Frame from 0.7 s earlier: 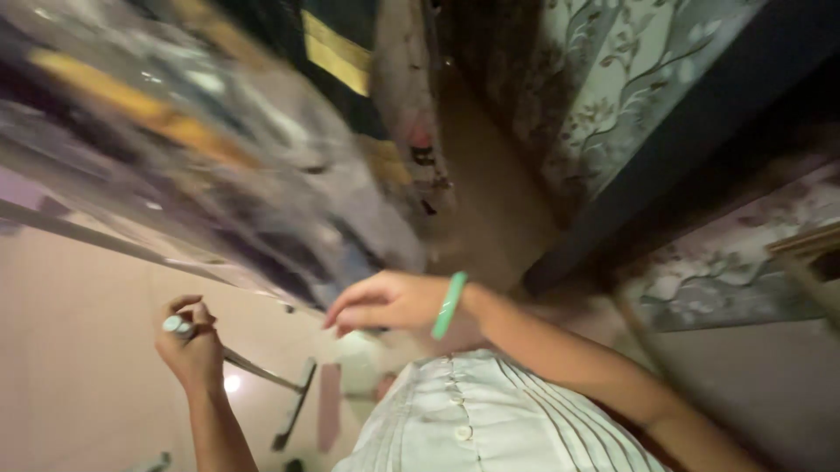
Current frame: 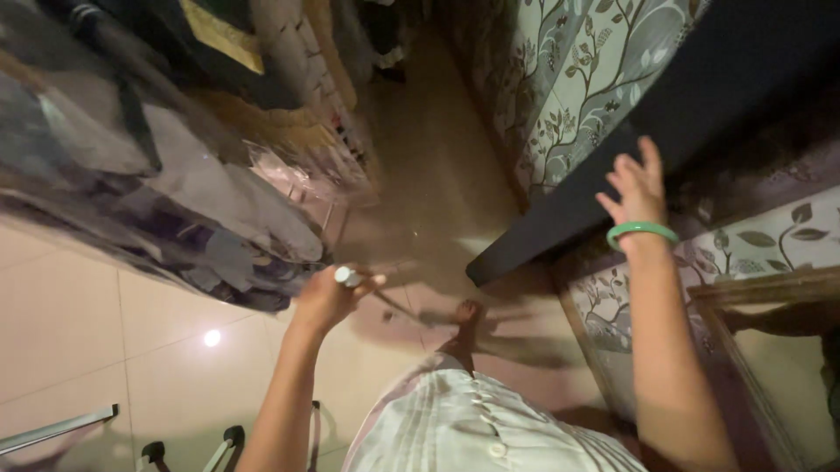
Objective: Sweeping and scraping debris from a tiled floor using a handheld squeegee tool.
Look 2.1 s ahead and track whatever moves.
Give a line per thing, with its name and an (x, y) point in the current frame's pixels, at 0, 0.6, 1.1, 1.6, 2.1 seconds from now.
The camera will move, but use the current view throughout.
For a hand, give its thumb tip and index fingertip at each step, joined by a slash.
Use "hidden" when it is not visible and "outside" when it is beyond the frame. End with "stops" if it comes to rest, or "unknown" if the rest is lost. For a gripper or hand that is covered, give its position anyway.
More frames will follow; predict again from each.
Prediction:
long-handled floor squeegee: (398, 308) (432, 202) (443, 52) (427, 99) (422, 131)
left hand: (376, 281)/(365, 278) (423, 251)/(410, 244) (463, 97)/(455, 97) (417, 171)/(415, 157) (407, 191)/(402, 182)
right hand: (617, 164)/(639, 143) (701, 159)/(741, 146) (718, 221)/(733, 219) unknown

